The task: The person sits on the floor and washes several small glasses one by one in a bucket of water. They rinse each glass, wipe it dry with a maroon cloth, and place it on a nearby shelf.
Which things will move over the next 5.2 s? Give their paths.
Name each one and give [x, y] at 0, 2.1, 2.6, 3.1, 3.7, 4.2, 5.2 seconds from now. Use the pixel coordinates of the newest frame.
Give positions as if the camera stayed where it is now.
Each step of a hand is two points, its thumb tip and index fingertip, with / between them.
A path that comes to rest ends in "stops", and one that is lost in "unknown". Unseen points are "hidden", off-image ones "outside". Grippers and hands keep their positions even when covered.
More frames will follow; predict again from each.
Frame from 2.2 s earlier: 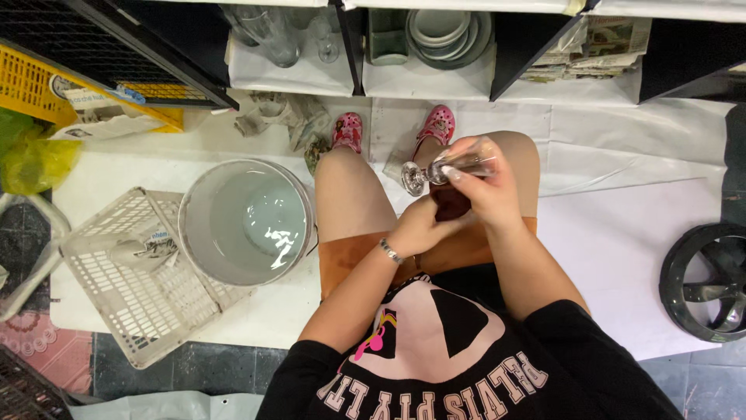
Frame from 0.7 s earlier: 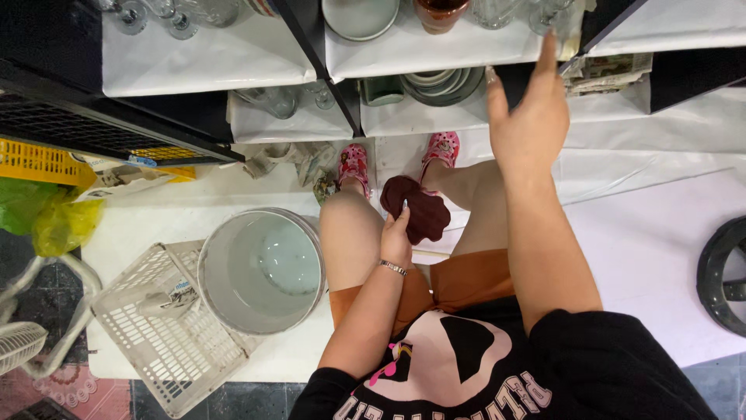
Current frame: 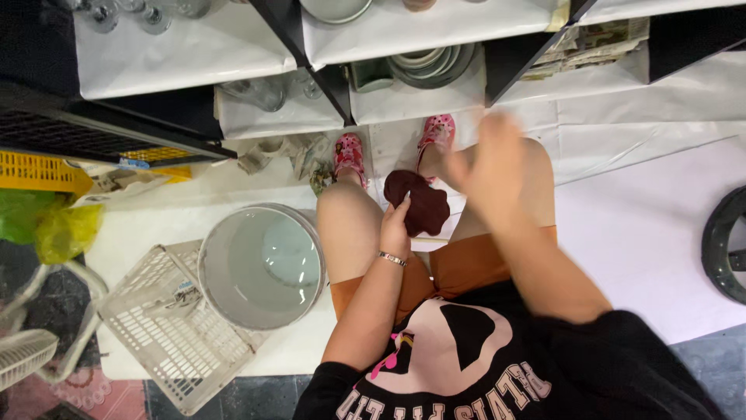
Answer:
maroon cloth: [418, 202] [628, 64] [628, 64] [628, 64] hidden hidden hidden
clear glass with blue print: hidden hidden hidden hidden [251, 290] [308, 278] [317, 275]
left hand: [405, 200]/[410, 191] [429, 207]/[432, 202] [438, 210]/[440, 202] [431, 214]/[432, 200] [250, 312]/[215, 338] [281, 313]/[255, 330] [285, 319]/[259, 338]

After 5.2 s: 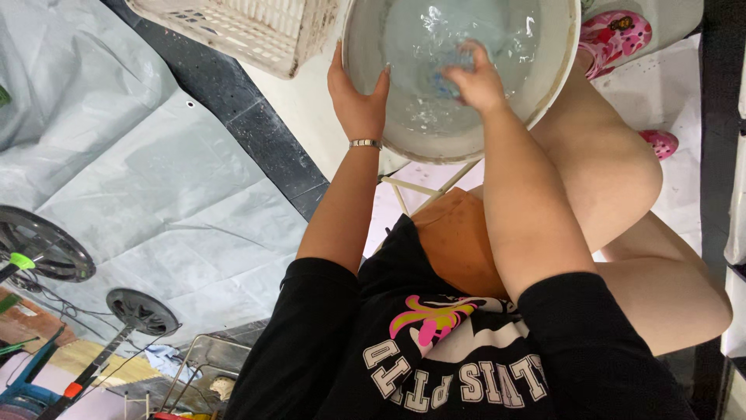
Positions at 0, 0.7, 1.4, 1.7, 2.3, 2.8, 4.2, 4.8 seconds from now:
clear glass with blue print: [452, 70] [438, 59] [448, 75] [451, 65] [449, 55] [444, 67] [428, 40] [449, 71]
left hand: [386, 70]/[337, 42] [376, 74]/[333, 44] [354, 62]/[333, 43] [337, 67]/[333, 41] stops
right hand: [444, 72]/[459, 45] [457, 46]/[450, 47] [448, 105]/[452, 59] [441, 74]/[458, 37] [484, 27]/[441, 29] [438, 71]/[457, 44] [466, 14]/[431, 24] [442, 100]/[455, 66]

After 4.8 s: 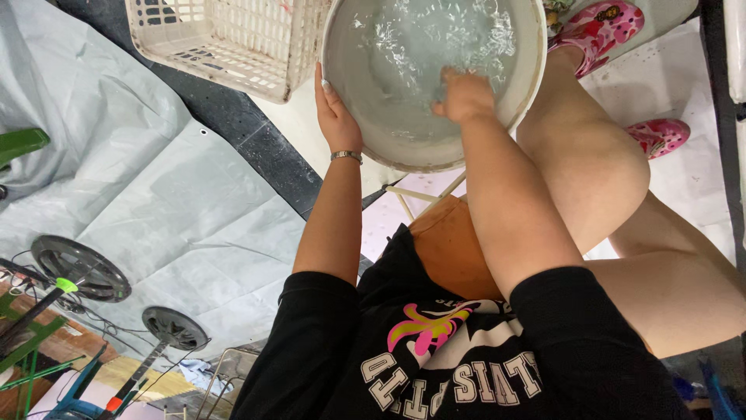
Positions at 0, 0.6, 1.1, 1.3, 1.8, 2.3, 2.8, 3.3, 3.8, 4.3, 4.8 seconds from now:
clear glass with blue print: [441, 84] [421, 96] [410, 88] [418, 65] [440, 83] [445, 87] [399, 76] [407, 54] [442, 93] [437, 90] [401, 79]
right hand: [436, 112]/[447, 78] [420, 105]/[426, 77] [431, 52]/[410, 72] [447, 40]/[414, 58] [430, 101]/[453, 70] [448, 103]/[459, 73] [426, 55]/[408, 52] [432, 40]/[423, 42] [438, 112]/[452, 74] [431, 104]/[448, 72] [432, 54]/[408, 59]

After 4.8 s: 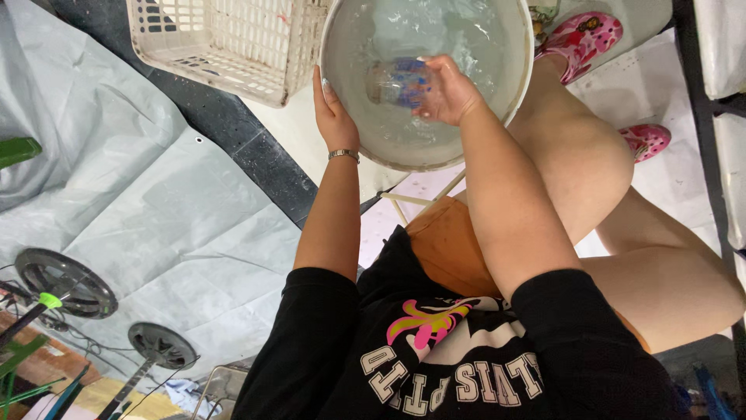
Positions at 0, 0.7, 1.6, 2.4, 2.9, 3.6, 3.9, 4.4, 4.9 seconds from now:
clear glass with blue print: [399, 83] [432, 88] [398, 74] [402, 68] [396, 83] [397, 91] [378, 92] [398, 116] [456, 175]
left hand: [326, 85]/[317, 66] [323, 80]/[316, 62] [324, 78]/[316, 60] [424, 97]/[356, 19] [431, 96]/[367, 35] [434, 98]/[372, 42] [414, 91]/[349, 42] [387, 112]/[348, 50] [487, 173]/[446, 104]
right hand: [429, 57]/[406, 64] [428, 106]/[438, 69] [408, 71]/[410, 48] [457, 31]/[408, 39] [457, 58]/[465, 45] [559, 136]/[562, 136] [505, 73]/[507, 37] [486, 113]/[482, 90] [475, 200]/[484, 164]

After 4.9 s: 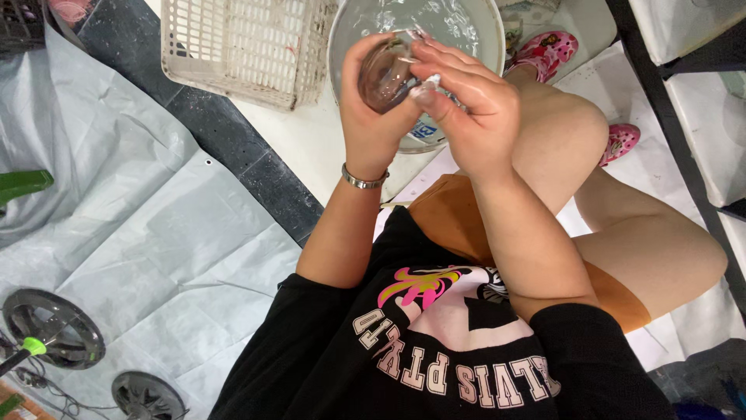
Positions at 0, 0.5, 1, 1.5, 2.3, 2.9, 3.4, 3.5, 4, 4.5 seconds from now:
clear glass with blue print: [402, 89] [407, 91] [411, 90] [416, 90] [420, 90] [422, 92] [428, 92] [436, 97] [476, 141] [490, 155]
left hand: [426, 92]/[391, 43] [435, 91]/[397, 43] [437, 92]/[403, 43] [443, 93]/[406, 43] [450, 92]/[412, 43] [450, 94]/[415, 43] [459, 97]/[420, 43] [466, 103]/[428, 45] [509, 170]/[473, 81] [527, 188]/[490, 96]
right hand: [415, 95]/[417, 66] [446, 82]/[425, 74] [441, 114]/[436, 85] [450, 110]/[441, 85] [455, 106]/[447, 82] [456, 108]/[448, 88] [463, 111]/[455, 88] [470, 117]/[463, 93] [519, 192]/[516, 157] [532, 211]/[531, 178]

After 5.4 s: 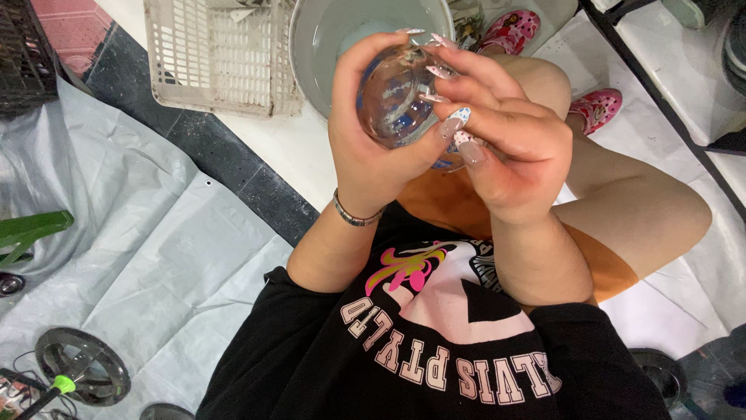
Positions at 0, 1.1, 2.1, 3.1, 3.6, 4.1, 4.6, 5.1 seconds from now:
clear glass with blue print: [409, 103] [401, 100] [303, 68] [359, 60] [353, 32] [357, 22] [368, 38] [371, 40]
left hand: [451, 125]/[395, 50] [439, 107]/[382, 46] [316, 57]/[265, 2] [377, 46]/[346, 18] [369, 14]/outside [369, 4]/outside [377, 16]/outside [381, 18]/outside
right hand: [458, 141]/[445, 107] [449, 99]/[434, 92] [452, 133]/[461, 80] outside outside outside outside outside

